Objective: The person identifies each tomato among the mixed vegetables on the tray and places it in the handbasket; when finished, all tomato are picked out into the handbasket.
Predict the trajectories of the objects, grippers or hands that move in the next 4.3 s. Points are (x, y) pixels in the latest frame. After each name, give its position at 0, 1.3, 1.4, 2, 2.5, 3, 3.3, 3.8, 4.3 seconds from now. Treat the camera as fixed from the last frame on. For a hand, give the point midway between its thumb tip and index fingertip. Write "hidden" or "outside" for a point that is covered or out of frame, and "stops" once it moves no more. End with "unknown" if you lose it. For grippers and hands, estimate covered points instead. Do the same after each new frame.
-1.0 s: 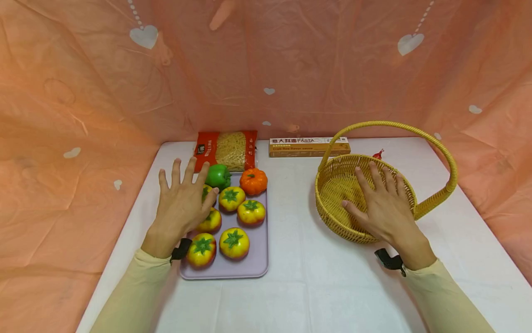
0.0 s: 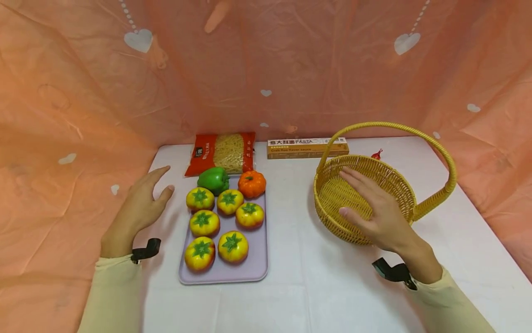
yellow-red tomato: (249, 216) (249, 214) (249, 215) (252, 212) (298, 202) (343, 191) (335, 196) (331, 197) hidden
left hand: (168, 177) (193, 188) stops
right hand: (336, 192) (246, 211) (246, 213) (249, 212) (298, 203) (344, 192) (334, 198) (332, 196) (316, 210)

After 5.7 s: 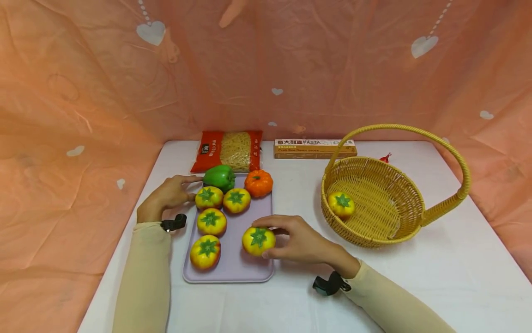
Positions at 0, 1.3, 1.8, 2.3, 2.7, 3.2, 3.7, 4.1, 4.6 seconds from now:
yellow-red tomato: (258, 240) (347, 210) (352, 215) stops
yellow-red tomato: (205, 253) (205, 253) (205, 253) (205, 253) (205, 253) (203, 254) (198, 263) (198, 263) (194, 264)
right hand: (255, 241) (343, 210) (344, 206) (276, 225) (229, 243) (206, 253) (194, 263) (195, 261) (190, 264)

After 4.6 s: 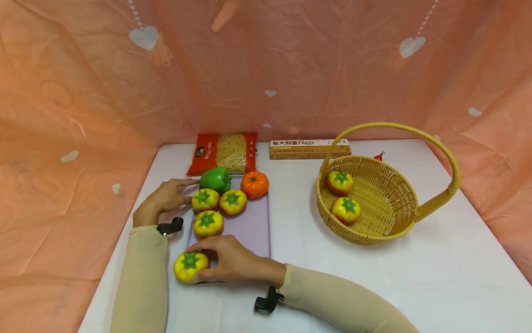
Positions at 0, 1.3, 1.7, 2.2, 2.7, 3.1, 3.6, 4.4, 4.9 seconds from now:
yellow-red tomato: (191, 266) (334, 188) (332, 199) stops
yellow-red tomato: (208, 225) (208, 225) (208, 225) (208, 225) (208, 225) (208, 225) (204, 227) (208, 231) (291, 216)
right hand: (187, 266) (334, 189) (334, 191) (307, 192) (245, 213) (213, 219) (207, 221) (212, 228) (295, 215)

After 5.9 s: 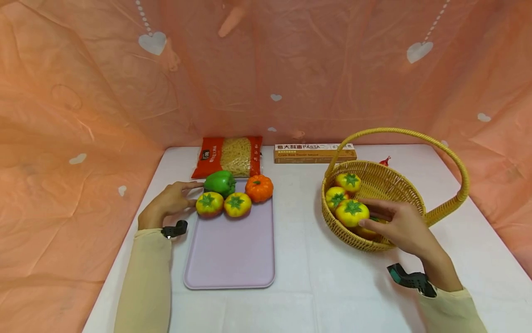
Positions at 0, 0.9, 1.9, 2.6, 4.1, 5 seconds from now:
yellow-red tomato: (237, 205) (237, 205) (237, 205) (235, 208) (346, 217) (343, 208)
right hand: (355, 214) (342, 200) (243, 199) (235, 203) (348, 215) (347, 208)

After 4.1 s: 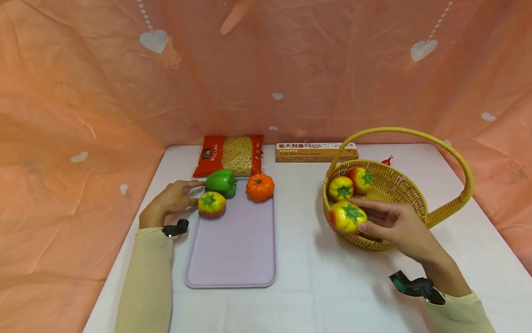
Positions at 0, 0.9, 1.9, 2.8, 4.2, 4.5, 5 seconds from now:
yellow-red tomato: (211, 204) (211, 204) (211, 204) (210, 206) (211, 214) (236, 222) (330, 210)
right hand: (350, 215) (348, 207) (278, 200) (214, 203) (213, 212) (239, 218) (334, 210)

